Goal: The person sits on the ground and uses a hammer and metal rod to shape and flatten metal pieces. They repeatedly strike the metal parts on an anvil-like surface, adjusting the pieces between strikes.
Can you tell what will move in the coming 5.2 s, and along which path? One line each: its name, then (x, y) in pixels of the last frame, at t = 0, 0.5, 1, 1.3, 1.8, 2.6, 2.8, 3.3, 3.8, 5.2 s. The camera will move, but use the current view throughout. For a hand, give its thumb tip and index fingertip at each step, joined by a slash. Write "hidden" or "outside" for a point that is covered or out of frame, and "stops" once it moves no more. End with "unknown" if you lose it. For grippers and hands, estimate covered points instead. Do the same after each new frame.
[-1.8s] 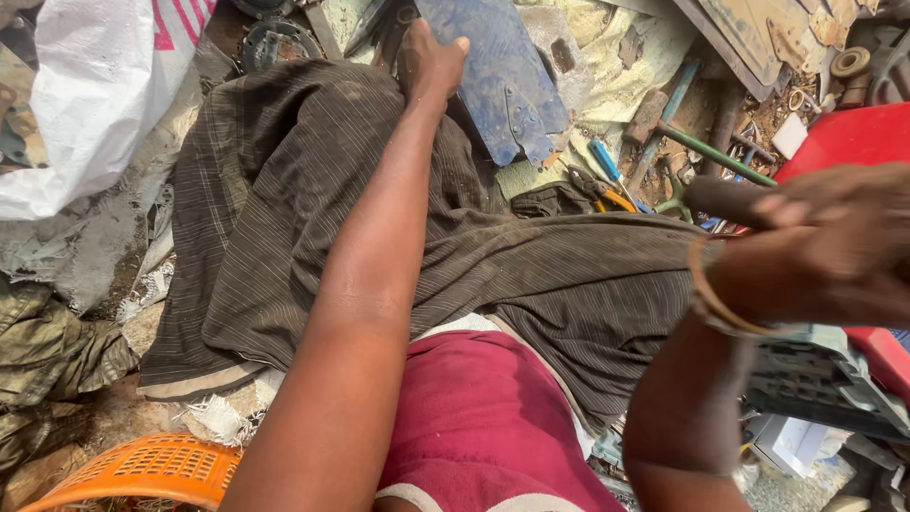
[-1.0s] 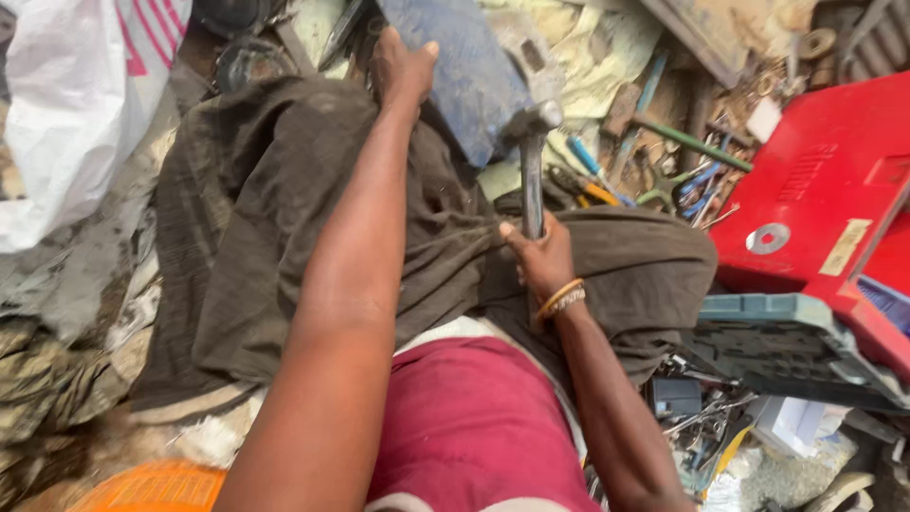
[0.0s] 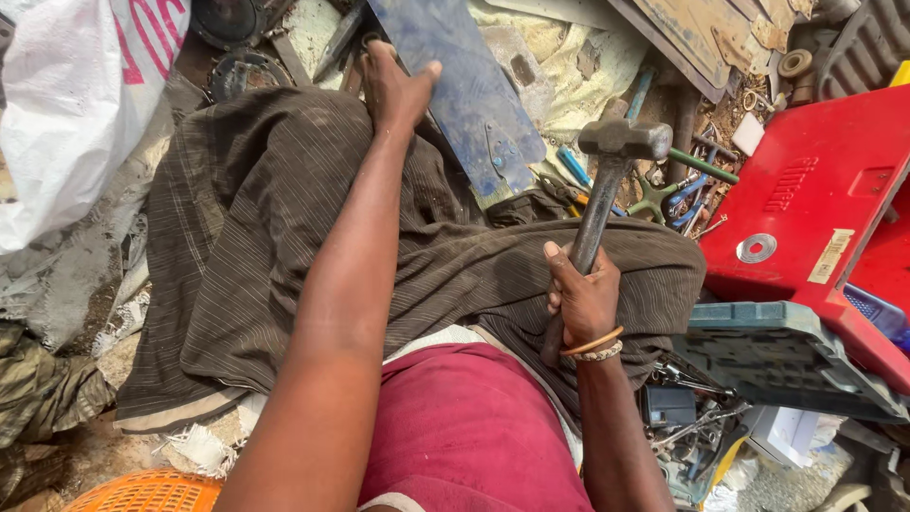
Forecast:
steel hammer: (599, 213) (750, 198) (763, 135) (537, 152) (639, 142) (491, 131) (716, 97) (519, 159) (600, 152) (555, 43)
blue metal fan blade: (458, 78) (466, 94) (458, 80) (460, 94) (459, 90) (446, 74) (463, 82) (453, 83) (441, 90) (481, 23)
left hand: (436, 70)/(395, 55) (435, 74)/(392, 51) (433, 68)/(398, 57) (432, 66)/(394, 50) (428, 65)/(391, 48) (431, 57)/(394, 42) (431, 55)/(392, 37) (411, 43)/(375, 32) (362, 52)/(332, 17) outside
right hand: (549, 243)/(562, 256) (688, 219)/(697, 235) (669, 189)/(681, 204) (503, 209)/(522, 213) (602, 177)/(621, 180) (487, 217)/(503, 223) (641, 176)/(651, 186) (516, 219)/(521, 224) (545, 203)/(579, 179) (486, 124)/(511, 60)

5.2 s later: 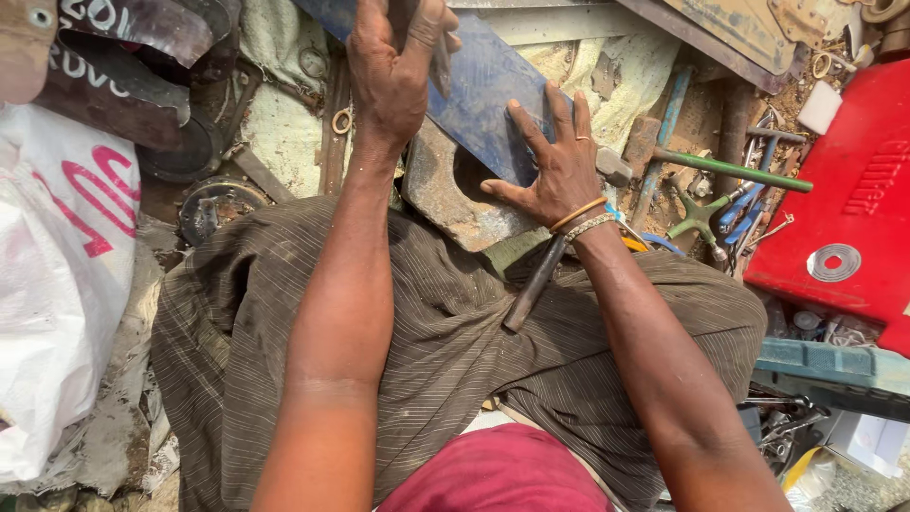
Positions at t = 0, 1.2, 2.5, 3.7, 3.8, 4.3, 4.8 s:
steel hammer: (552, 259) (552, 259) (552, 259) (552, 259) (540, 254) (838, 433) (778, 369)
blue metal fan blade: (458, 74) (430, 56) (412, 61) (407, 56) stops
steel chisel rod: (434, 50) (544, 80) (495, 49) (547, 95) (553, 93) (552, 96) (542, 107)
left hand: (424, 5)/outside (566, 100)/(563, 64) (508, 34)/(516, 27) (542, 117)/(554, 86) (542, 122)/(554, 92) (542, 122)/(558, 98) (540, 120)/(554, 101)
right hand: (484, 192)/(502, 112) (523, 198)/(563, 141) (572, 151)/(577, 143) (569, 192)/(582, 195) (553, 220)/(566, 217) (768, 307)/(813, 284) (712, 240)/(709, 241)

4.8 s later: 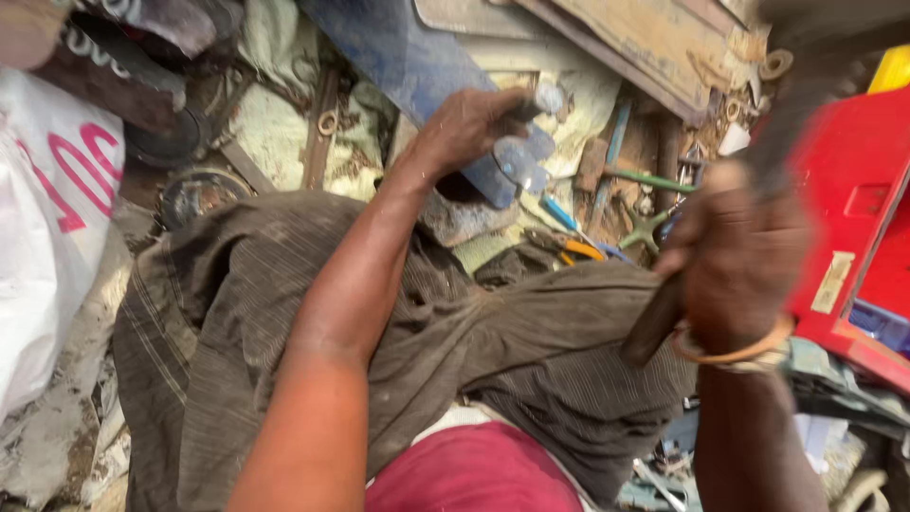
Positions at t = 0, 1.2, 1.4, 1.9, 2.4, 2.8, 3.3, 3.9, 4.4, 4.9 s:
steel hammer: (761, 178) (870, 298) (785, 165) (538, 323) (633, 221) (615, 238) (500, 319) stops
blue metal fan blade: (398, 60) (398, 60) (398, 60) (398, 60) (398, 60) (398, 60) (398, 60) (424, 48) (407, 51) (404, 52)
steel chisel rod: (530, 108) (520, 89) (539, 86) (500, 66) (539, 111) (532, 104) (479, 41) (493, 42) (525, 80) (529, 82)
left hand: (528, 120)/(541, 102) (531, 109)/(521, 88) (537, 113)/(530, 95) (510, 65)/(503, 46) (553, 124)/(542, 104) (554, 107)/(528, 92) (480, 28)/(470, 26) (496, 13)/(486, 21) (545, 98)/(538, 71) (542, 104)/(544, 66)
right hand: (683, 213)/(679, 218) (874, 241)/(808, 259) (672, 166)/(652, 179) (529, 303)/(518, 322) (584, 240)/(583, 257) (576, 263)/(572, 276) (516, 243)/(549, 221) (509, 160)/(535, 124) (504, 163)/(519, 130) (500, 167)/(518, 132)

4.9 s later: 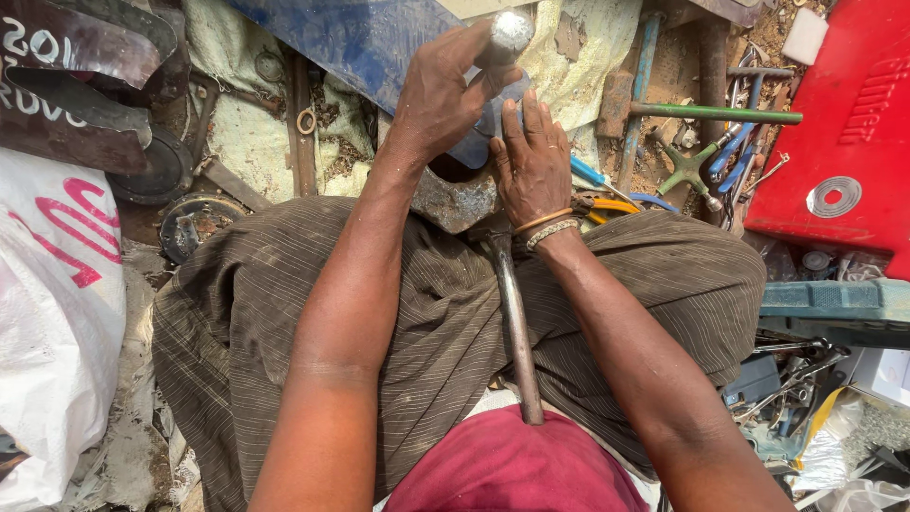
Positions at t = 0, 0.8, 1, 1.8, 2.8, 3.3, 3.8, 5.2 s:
steel hammer: (512, 313) (526, 308) (589, 315) (884, 270) (874, 248) (576, 287) (566, 265) (517, 315)
blue metal fan blade: (370, 43) (359, 44) (359, 44) (359, 44) (359, 44) (359, 44) (359, 44) (349, 28)
steel chisel rod: (500, 54) (514, 61) (514, 67) (514, 75) (492, 52) (511, 77) (510, 71) (459, 37)
left hand: (520, 76)/(515, 32) (511, 90)/(516, 59) (515, 94)/(522, 66) (514, 95)/(521, 71) (519, 76)/(487, 59) (538, 93)/(510, 66) (533, 92)/(500, 66) (455, 12)/(456, 23)
right hand: (495, 147)/(508, 105) (496, 269)/(490, 265) (583, 279)/(591, 250) (777, 258)/(785, 251) (886, 221)/(857, 226) (571, 264)/(561, 279) (552, 243)/(548, 254) (504, 123)/(534, 110)

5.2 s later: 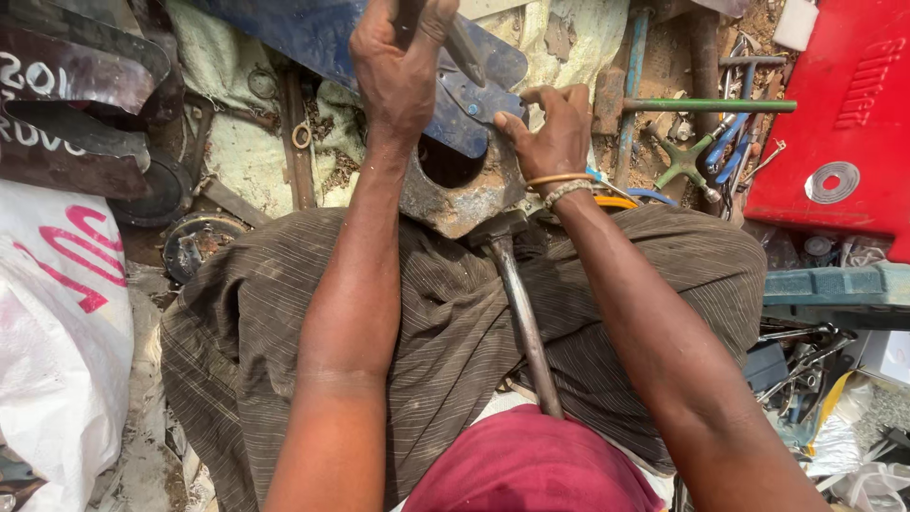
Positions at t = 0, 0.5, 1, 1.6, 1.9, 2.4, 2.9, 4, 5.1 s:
steel hammer: (520, 306) (520, 306) (520, 302) (549, 281) (514, 232) (514, 238) (487, 210) (587, 159) (617, 200)
blue metal fan blade: (341, 36) (361, 42) (333, 19) stops
steel chisel rod: (448, 36) (490, 44) (479, 44) (462, 51) (466, 45) (469, 66) (451, 59) (468, 45) (479, 60)
left hand: (442, 10)/(444, 22) (509, 64)/(492, 50) (499, 69)/(492, 47) (502, 76)/(495, 50) (496, 77)/(476, 58) (487, 83)/(478, 43) (486, 79)/(484, 46) (490, 61)/(484, 31) (497, 77)/(497, 60)
right hand: (499, 118)/(528, 103) (515, 109)/(537, 106) (510, 271)/(532, 256) (535, 294)/(544, 253) (518, 238)/(506, 222) (501, 250)/(499, 222) (474, 250)/(501, 200) (560, 180)/(588, 128) (598, 231)/(629, 173)

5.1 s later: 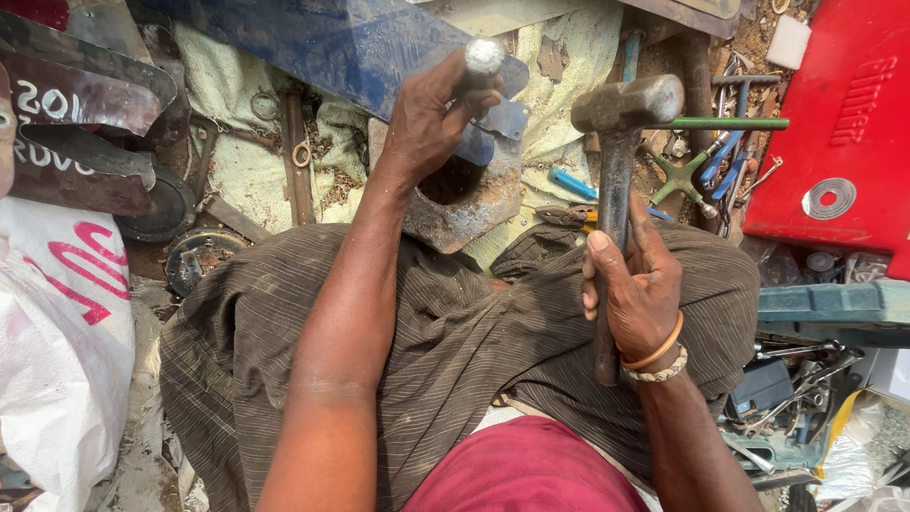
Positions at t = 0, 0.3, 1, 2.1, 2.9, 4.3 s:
steel hammer: (614, 206) (850, 302) (895, 140) (547, 304) (537, 333) (491, 336)
steel chisel rod: (476, 77) (488, 97) (494, 86) (481, 73) (283, 99) hidden
left hand: (494, 93)/(493, 77) (498, 112)/(495, 98) (503, 113)/(502, 90) (498, 87)/(492, 67) (309, 101)/(294, 117) (494, 179)/(441, 91)
right hand: (598, 240)/(627, 182) (756, 199)/(805, 163) (657, 219)/(675, 213) (523, 314)/(539, 319) (521, 339)/(530, 333) (570, 161)/(569, 151)

